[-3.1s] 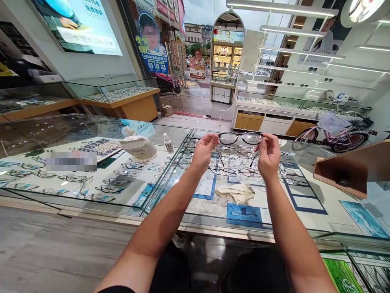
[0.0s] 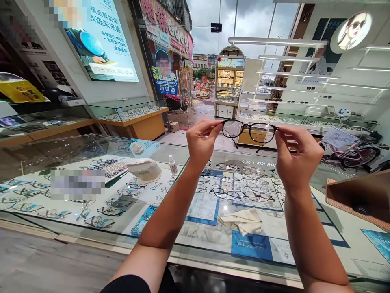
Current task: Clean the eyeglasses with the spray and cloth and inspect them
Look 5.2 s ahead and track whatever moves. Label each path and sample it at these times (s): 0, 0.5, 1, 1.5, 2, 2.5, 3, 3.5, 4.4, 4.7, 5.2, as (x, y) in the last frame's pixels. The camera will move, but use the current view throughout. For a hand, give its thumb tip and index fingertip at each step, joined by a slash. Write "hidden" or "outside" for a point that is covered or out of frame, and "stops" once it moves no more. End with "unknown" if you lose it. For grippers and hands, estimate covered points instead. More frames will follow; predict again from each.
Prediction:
black-framed eyeglasses: (247, 131) (250, 131) (253, 131) (255, 131) (255, 132) (254, 131) (245, 143) (244, 153) (244, 155) (245, 156) (251, 139)
left hand: (223, 126)/(223, 122) (225, 126)/(225, 121) (226, 127)/(227, 123) (226, 126)/(227, 123) (226, 127)/(227, 123) (228, 127)/(227, 124) (227, 131)/(229, 130) (231, 134)/(235, 135) (236, 137)/(233, 137) (235, 135)/(232, 135) (235, 131)/(232, 138)
right hand: (278, 133)/(275, 130) (279, 132)/(277, 129) (280, 131)/(277, 129) (278, 132)/(276, 130) (283, 128)/(279, 131) (283, 127)/(278, 128) (266, 137)/(262, 137) (246, 152)/(245, 156) (248, 154)/(245, 158) (248, 155)/(244, 157) (252, 141)/(251, 141)

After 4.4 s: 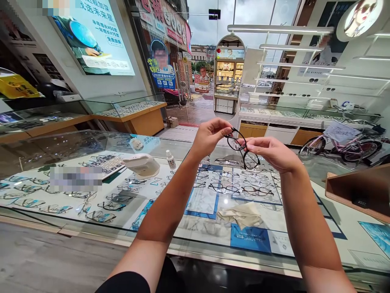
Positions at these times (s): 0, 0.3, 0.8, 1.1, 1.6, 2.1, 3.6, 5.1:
black-framed eyeglasses: (243, 149) (244, 150) (251, 133) (245, 128) (230, 120) (229, 117) (238, 149) hidden
left hand: (235, 130)/(231, 130) (234, 128)/(231, 128) (233, 123)/(231, 131) (250, 136)/(246, 139) (234, 121)/(230, 126) (231, 119)/(227, 125) (239, 152)/(232, 154) (225, 166)/(226, 166)
right hand: (248, 148)/(244, 152) (247, 148)/(244, 151) (252, 134)/(250, 134) (247, 135)/(244, 135) (249, 132)/(249, 139) (243, 133)/(240, 141) (247, 139)/(249, 131) (275, 130)/(271, 118)

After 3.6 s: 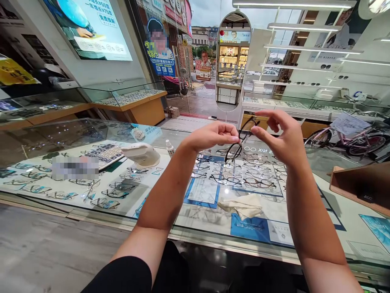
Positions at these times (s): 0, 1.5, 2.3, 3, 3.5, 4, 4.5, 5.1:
thin metal-framed eyeglasses: hidden hidden hidden (239, 154) (238, 156) (237, 156) (238, 153) (218, 140)
left hand: (242, 143)/(234, 145) (226, 157)/(227, 158) (232, 160)/(233, 161) (241, 157)/(235, 156) (239, 156)/(234, 157) (240, 159)/(233, 159) (237, 156)/(233, 156) (223, 143)/(221, 145)
right hand: (252, 128)/(255, 119) (288, 117)/(284, 102) (280, 136)/(280, 121) (244, 157)/(244, 159) (243, 159)/(244, 161) (264, 150)/(266, 146) (247, 158)/(250, 163) (249, 158)/(254, 156)

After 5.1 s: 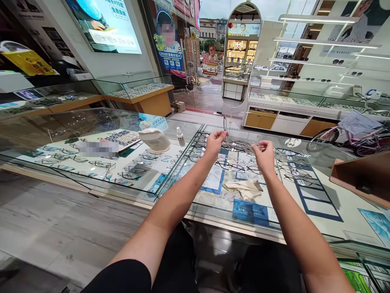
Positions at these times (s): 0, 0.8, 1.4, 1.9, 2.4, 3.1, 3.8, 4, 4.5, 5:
thin metal-framed eyeglasses: (224, 128) (246, 141) (253, 139) (253, 138) (256, 136) (259, 134) (241, 145) (242, 145) (253, 139) (253, 139)
small spray bottle: (180, 137) (180, 137) (180, 137) (178, 135) (194, 135) (230, 136) (233, 141) (234, 139) (238, 148) (199, 124)
left hand: (228, 131)/(226, 133) (245, 145)/(245, 147) (191, 125)/(174, 125) (185, 129)/(177, 129) unknown
right hand: (253, 145)/(257, 144) (242, 148)/(241, 145) (248, 145)/(249, 142) (248, 144)/(249, 142) (251, 143)/(250, 140) (254, 139)/(252, 141) (242, 146)/(236, 149) (244, 145)/(238, 147) (254, 138)/(249, 139) (256, 138)/(250, 139)

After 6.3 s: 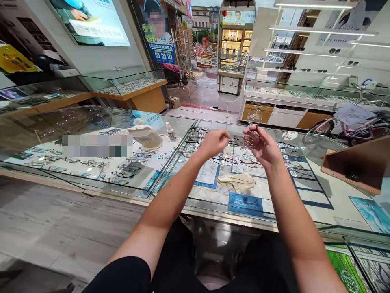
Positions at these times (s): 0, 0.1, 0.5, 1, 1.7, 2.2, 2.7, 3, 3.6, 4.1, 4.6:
thin metal-framed eyeglasses: (253, 129) (256, 127) (255, 128) (247, 132) (248, 132) (247, 132) (247, 131) (248, 131) (241, 136) stops
beige cleaning cloth: (237, 182) (237, 182) (238, 176) (229, 134) (229, 138) (228, 138) (229, 138) (230, 143) (229, 144) (229, 146) (230, 149)
left hand: (223, 139)/(224, 139) (235, 166)/(232, 164) (231, 170)/(229, 170) (224, 135)/(224, 134) (222, 140)/(214, 139) (221, 140)/(214, 139) (221, 139)/(213, 139) (222, 143)/(217, 141) (222, 141)/(226, 137) (228, 139)/(228, 141) (231, 144)/(229, 150)
right hand: (256, 127)/(251, 129) (258, 126)/(253, 128) (259, 125)/(253, 129) (251, 131)/(245, 133) (252, 130)/(246, 132) (251, 130)/(245, 132) (252, 130)/(246, 132) (252, 131)/(246, 133) (245, 136)/(239, 138) stops

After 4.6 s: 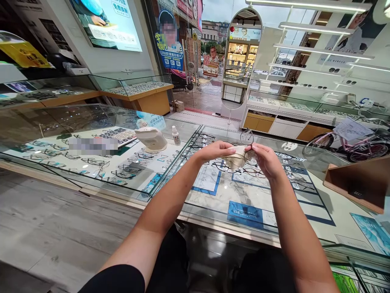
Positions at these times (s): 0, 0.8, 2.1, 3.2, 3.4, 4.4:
thin metal-framed eyeglasses: (247, 147) (250, 143) (237, 149) (237, 154) stops
beige cleaning cloth: (236, 157) (226, 142) (229, 143) (236, 145) (235, 145) (237, 148)
left hand: (238, 152)/(234, 158) (230, 133)/(228, 138) (231, 138)/(235, 141) (243, 145)/(240, 142) (243, 145)/(241, 142) (242, 144)/(239, 146)
right hand: (251, 147)/(246, 150) (252, 145)/(247, 146) (241, 150)/(235, 153) (237, 153)/(233, 154) (238, 152)/(234, 151) (237, 155)/(234, 156)

